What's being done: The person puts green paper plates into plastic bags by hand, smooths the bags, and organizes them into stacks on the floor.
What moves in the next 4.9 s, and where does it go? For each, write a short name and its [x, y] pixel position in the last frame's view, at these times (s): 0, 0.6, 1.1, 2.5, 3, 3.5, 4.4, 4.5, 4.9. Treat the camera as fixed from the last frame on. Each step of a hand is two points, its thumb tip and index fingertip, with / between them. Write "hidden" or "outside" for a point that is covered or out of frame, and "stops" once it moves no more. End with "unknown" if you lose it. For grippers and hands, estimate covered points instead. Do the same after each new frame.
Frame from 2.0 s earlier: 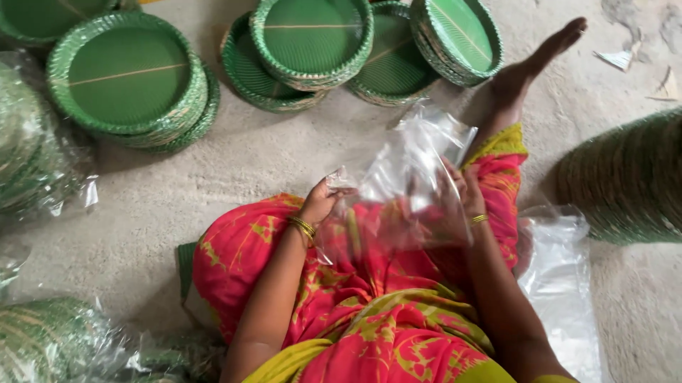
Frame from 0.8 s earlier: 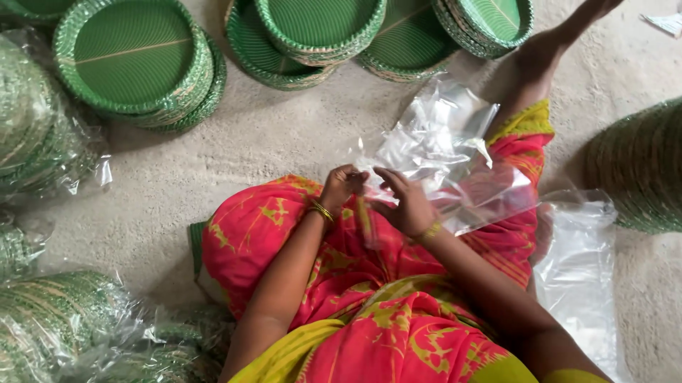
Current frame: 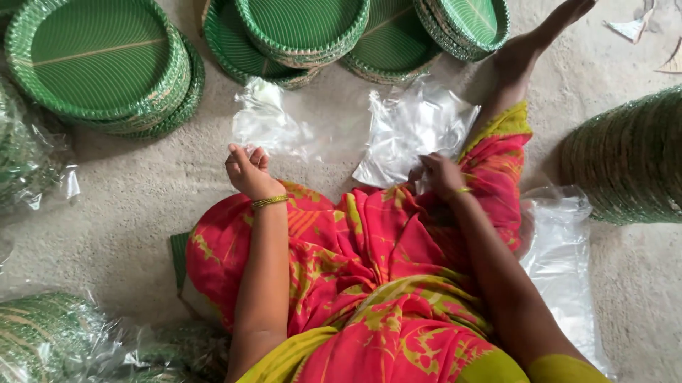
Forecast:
clear plastic bag: [293, 122] [313, 160] [335, 198] [411, 236] [409, 228] [416, 223] [381, 216] [378, 215] [387, 213]
left hand: [232, 147]/[242, 150] [238, 181]/[243, 190] [287, 215]/[285, 223] [327, 207]/[330, 210] [441, 234]/[436, 217] [428, 235]/[422, 227] [343, 187]/[347, 190] [345, 185]/[349, 190] [352, 182]/[353, 186]
right hand: [436, 160]/[430, 159] [400, 169]/[410, 144] [373, 195]/[374, 190] [496, 198]/[493, 197] [465, 219]/[464, 221] [436, 222]/[438, 219] [480, 87]/[453, 95] [464, 62]/[442, 78] [410, 36]/[408, 46]

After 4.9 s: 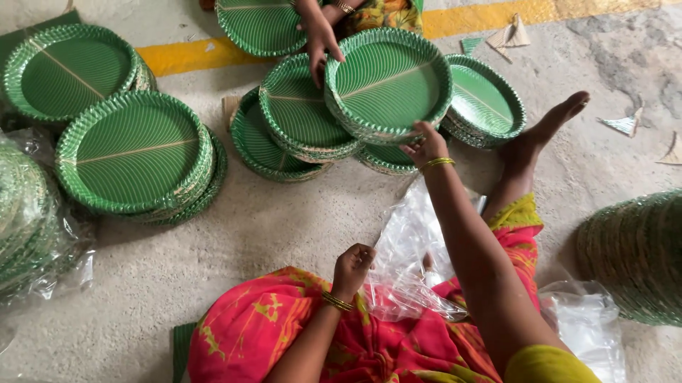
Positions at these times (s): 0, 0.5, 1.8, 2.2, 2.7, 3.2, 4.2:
clear plastic bag: [410, 285] [383, 249] [422, 216] [456, 206] [481, 228] [469, 213] [486, 217]
stack of green paper plates: [389, 83] [530, 246] [510, 340] [510, 340] [510, 340] [492, 321] [521, 322]
left hand: [373, 253]/[374, 256] [322, 208]/[328, 211] [350, 248]/[360, 243] [377, 210]/[373, 210] [396, 216]/[395, 232] [404, 222]/[395, 233] [416, 203]/[422, 213]
right hand: [423, 118]/[420, 125] [584, 265]/[570, 262] [492, 202]/[490, 196] [539, 218]/[542, 217] [565, 256]/[562, 249] [528, 266]/[521, 247] [549, 220]/[549, 222]

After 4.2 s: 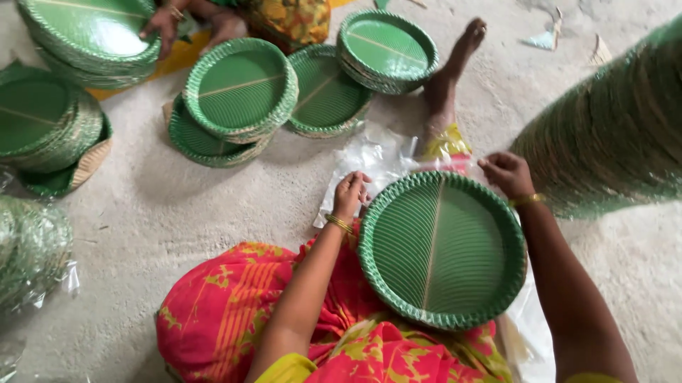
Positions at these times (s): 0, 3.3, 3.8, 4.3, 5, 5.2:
clear plastic bag: [426, 172] hidden [285, 162] hidden hidden hidden
stack of green paper plates: [442, 249] [449, 250] [210, 230] hidden hidden hidden
clear plastic bag: hidden hidden hidden hidden [365, 179] [335, 185]
left hand: [360, 174]/[369, 182] [426, 266]/[421, 252] [218, 245]/[224, 228] outside [332, 189]/[322, 187] [300, 187]/[301, 189]

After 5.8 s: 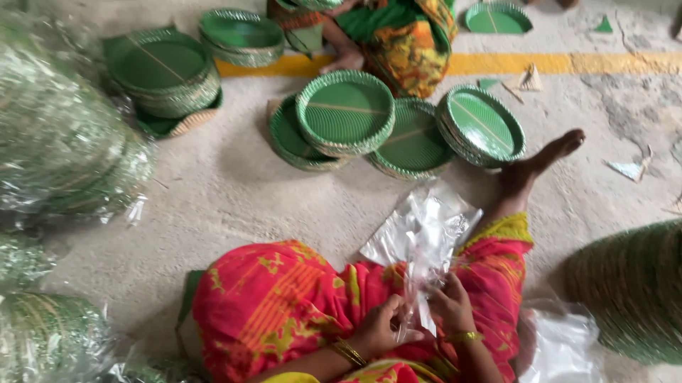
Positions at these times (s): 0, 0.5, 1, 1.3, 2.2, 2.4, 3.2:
clear plastic bag: [424, 266] [452, 313] [459, 324] [462, 319] [465, 304] [460, 300] [463, 296]
left hand: [418, 335]/[409, 310] [399, 286]/[405, 287] [394, 298]/[396, 297] [394, 288]/[400, 291] [394, 291]/[397, 277] [399, 296]/[403, 282] [459, 345]/[453, 323]
right hand: [433, 288]/[432, 274] [501, 314]/[495, 305] [564, 366]/[570, 354] [539, 319]/[561, 309] [523, 348]/[509, 334] [478, 380]/[458, 377] [463, 331]/[455, 339]

